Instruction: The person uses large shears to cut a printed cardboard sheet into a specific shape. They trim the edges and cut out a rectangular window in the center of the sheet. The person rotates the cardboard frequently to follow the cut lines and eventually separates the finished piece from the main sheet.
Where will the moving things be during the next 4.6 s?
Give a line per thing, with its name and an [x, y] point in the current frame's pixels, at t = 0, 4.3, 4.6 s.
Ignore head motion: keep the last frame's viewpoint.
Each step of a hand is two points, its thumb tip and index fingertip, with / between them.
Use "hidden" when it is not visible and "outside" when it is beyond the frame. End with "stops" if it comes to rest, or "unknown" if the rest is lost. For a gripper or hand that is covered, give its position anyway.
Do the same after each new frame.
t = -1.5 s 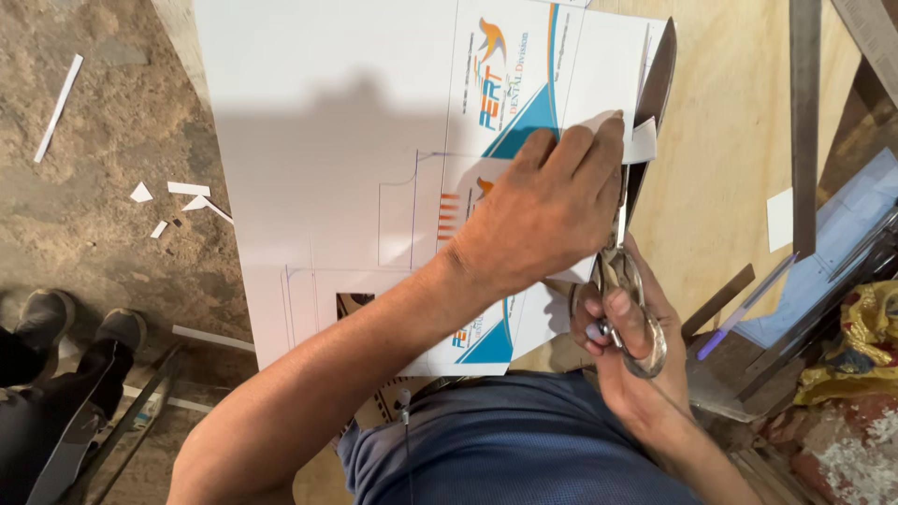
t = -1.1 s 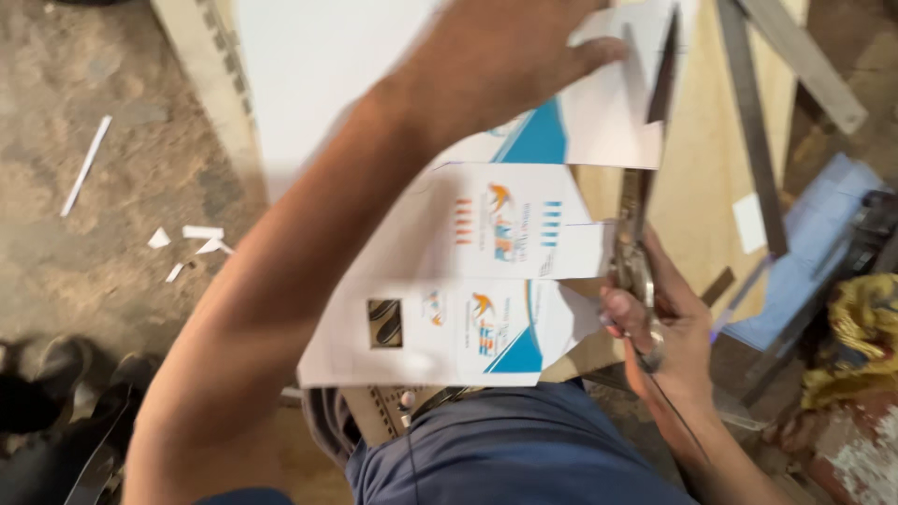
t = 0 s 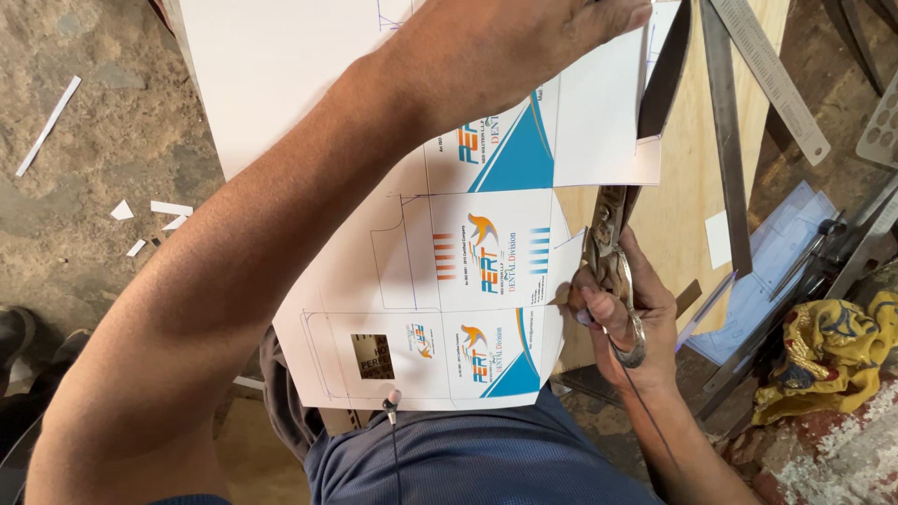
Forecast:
printed white cardboard sheet: [421, 175] [370, 123] [347, 97]
large metal shears: [612, 217] [684, 174] [684, 174]

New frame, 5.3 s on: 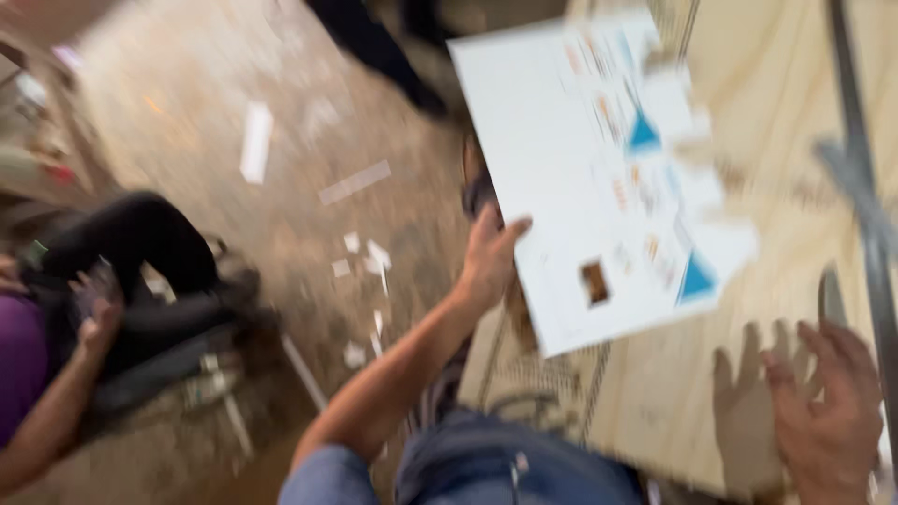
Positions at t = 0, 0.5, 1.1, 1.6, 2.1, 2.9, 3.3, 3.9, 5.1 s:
printed white cardboard sheet: [589, 175] [439, 132] [427, 146] [479, 150] [465, 116] [454, 135] [561, 169] [564, 185] [553, 187]
large metal shears: [831, 302] [763, 182] [750, 231] [635, 319] [627, 288] [607, 312] [604, 296] [601, 294] [597, 290]
left hand: [533, 219]/[528, 204] [470, 206]/[495, 207] [478, 226]/[495, 217] [416, 148]/[425, 134] [472, 197]/[481, 201] [445, 191]/[459, 174] [542, 222]/[557, 211] [540, 220]/[558, 209] [518, 226]/[542, 215]
right hand: [767, 359]/[801, 339] [733, 270]/[751, 251] [742, 278]/[761, 235] [649, 402]/[641, 323] [638, 361]/[623, 306] [617, 375]/[613, 313] [615, 371]/[608, 304] [605, 373]/[613, 304] [597, 363]/[607, 301]

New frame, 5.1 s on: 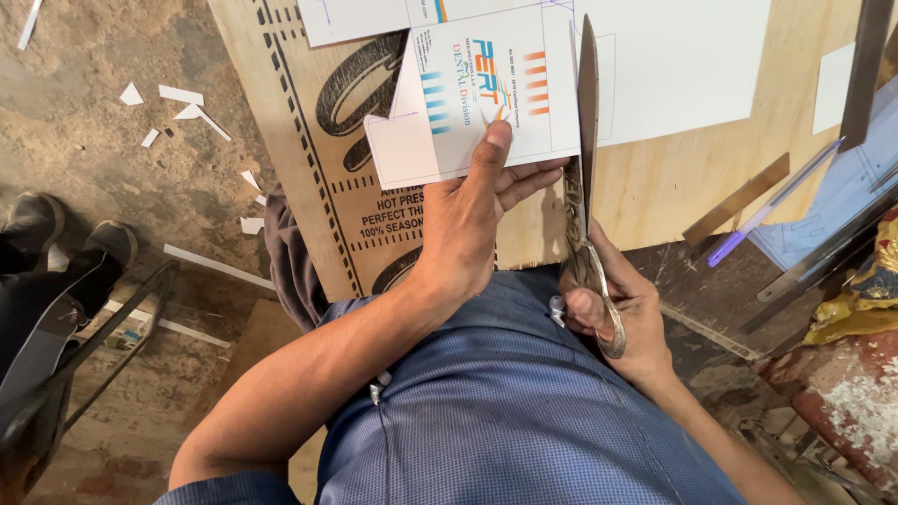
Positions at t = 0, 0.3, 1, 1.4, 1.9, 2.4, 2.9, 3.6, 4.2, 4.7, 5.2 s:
printed white cardboard sheet: [547, 70] [544, 67] [544, 29] outside outside outside outside outside outside outside outside
large metal shears: [579, 208] [585, 202] [592, 165] [606, 119] [610, 79] [615, 65] [617, 48] outside outside outside outside
left hand: [497, 129]/[524, 110] [499, 149]/[530, 132] [505, 163]/[538, 144] [518, 186]/[548, 180] [525, 205]/[555, 217] [530, 227]/[560, 249] [527, 233]/[559, 257] [537, 237]/[566, 258] [545, 238]/[573, 258] [551, 239]/[577, 263] [551, 236]/[578, 252]
right hand: [577, 297]/[588, 220] [582, 287]/[591, 213] [580, 254]/[584, 183] [597, 221]/[592, 156] [615, 176]/[591, 129] [613, 156]/[593, 111] [608, 137]/[592, 95] [613, 91]/[598, 51] [612, 52]/[599, 15] [624, 12]/outside outside

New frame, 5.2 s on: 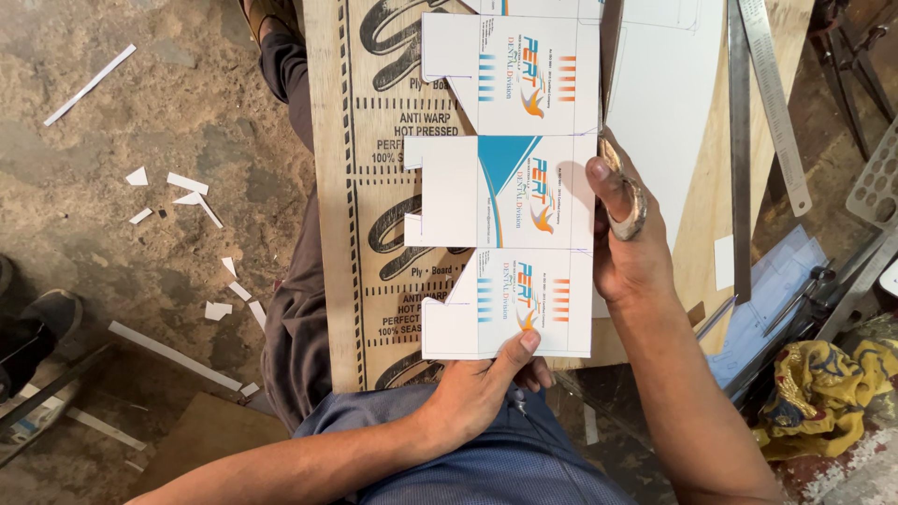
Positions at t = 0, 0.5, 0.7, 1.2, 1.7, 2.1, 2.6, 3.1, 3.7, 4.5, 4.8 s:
printed white cardboard sheet: [554, 137] [554, 139] [553, 138] [496, 125] [404, 163] [360, 175] [380, 168] [399, 164] [411, 191] [397, 190] [399, 191]
large metal shears: [606, 105] [605, 103] [603, 102] [558, 256] [599, 347] [539, 346] [598, 307] [568, 361] [540, 333] [543, 325] [544, 320]
left hand: [530, 331]/[549, 347] [528, 333]/[547, 351] [528, 332]/[545, 352] [368, 207]/[366, 177] [351, 207]/[300, 99] [475, 273]/[475, 179] [128, 283]/[158, 259] [438, 238]/[462, 228] [464, 282]/[520, 250] [468, 261]/[514, 235] [473, 276]/[516, 247]
right hand: [596, 166]/[580, 133] [601, 156]/[581, 125] [595, 157]/[578, 122] [584, 327]/[564, 268] [603, 418]/[604, 351] [563, 423]/[543, 355] [600, 379]/[608, 321] [567, 432]/[576, 363] [541, 409]/[547, 346] [536, 402]/[550, 337] [540, 398]/[551, 334]

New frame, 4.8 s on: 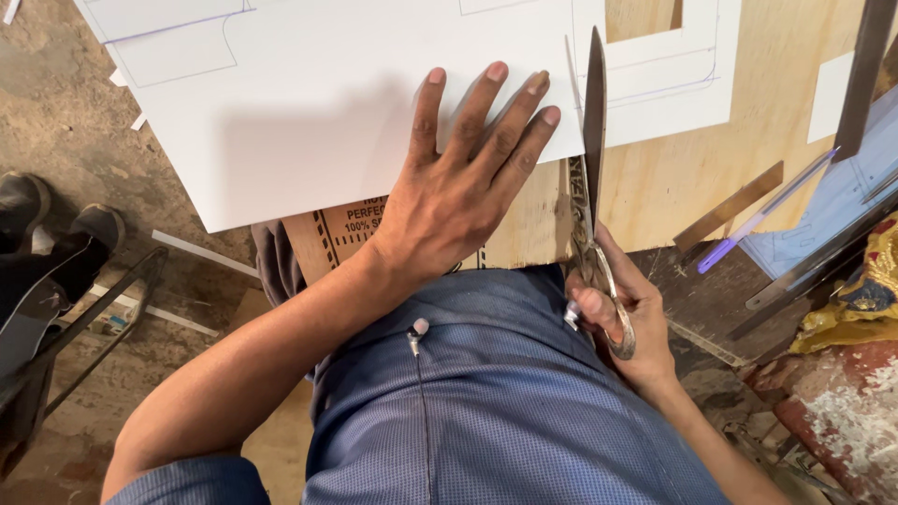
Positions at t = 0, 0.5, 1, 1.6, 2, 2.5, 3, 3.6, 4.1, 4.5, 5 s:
printed white cardboard sheet: [400, 63] [405, 68] [404, 71] [406, 72] [413, 63] [417, 60] [420, 60] [421, 57] [426, 53] [427, 48] [425, 36]
large metal shears: [588, 210] [591, 202] [591, 198] [596, 189] [596, 189] [592, 184] [595, 176] [602, 163] [605, 157] [600, 155] [609, 148]
left hand: [497, 160]/[546, 114] [500, 178]/[550, 129] [503, 191]/[551, 143] [521, 220]/[563, 152] [525, 222]/[566, 158] [521, 232]/[562, 168] [528, 246]/[563, 178] [530, 251]/[564, 186] [539, 265]/[560, 188] outside outside
right hand: [584, 296]/[598, 228] [587, 289]/[600, 222] [588, 286]/[596, 221] [594, 277]/[596, 212] [590, 276]/[596, 211] [588, 270]/[593, 203] [585, 262]/[595, 197] [588, 250]/[595, 185] [594, 240]/[600, 178] [593, 242]/[599, 176] [599, 237]/[599, 172]

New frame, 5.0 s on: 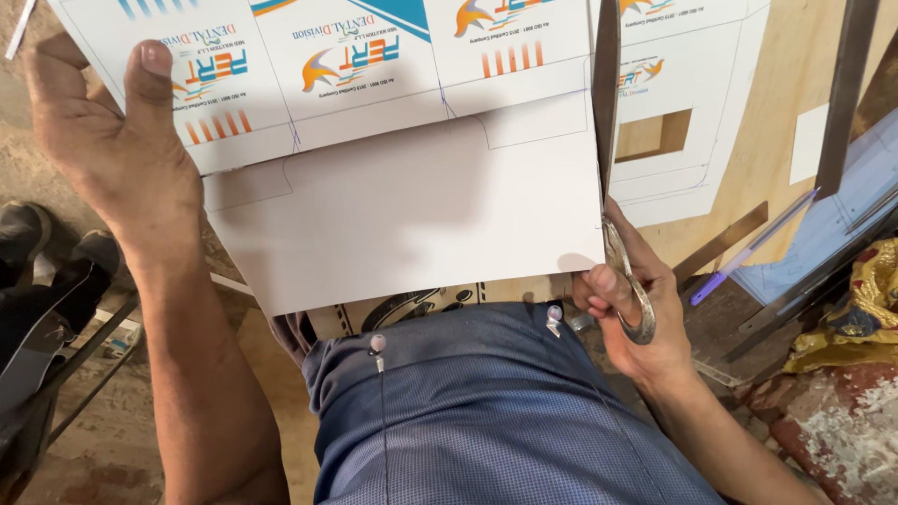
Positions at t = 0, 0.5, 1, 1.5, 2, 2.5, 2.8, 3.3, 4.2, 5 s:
printed white cardboard sheet: [428, 77] [428, 75] [431, 76] [438, 69] [444, 72] [473, 49] [475, 16] [445, 73] [419, 57] [414, 59]
large metal shears: [606, 182] [606, 174] [605, 174] [606, 169] [609, 172] [626, 149] [622, 146] [624, 183] [630, 200] [630, 184]
left hand: [158, 47]/[130, 45] [157, 47]/[132, 44] [157, 39]/[129, 34] [163, 38]/[138, 44] [245, 108]/[147, 51] [502, 204]/[492, 147] [466, 106]/[514, 77] [517, 91]/[585, 70] [528, 94]/[586, 65] [539, 81]/[580, 60]
right hand: [599, 270]/[597, 202] [604, 264]/[601, 197] [600, 259]/[600, 194] [600, 254]/[602, 192] [599, 259]/[604, 193] [625, 258]/[631, 174] [628, 260]/[629, 168] [622, 301]/[617, 198] [635, 348]/[633, 223] [622, 327]/[635, 209]

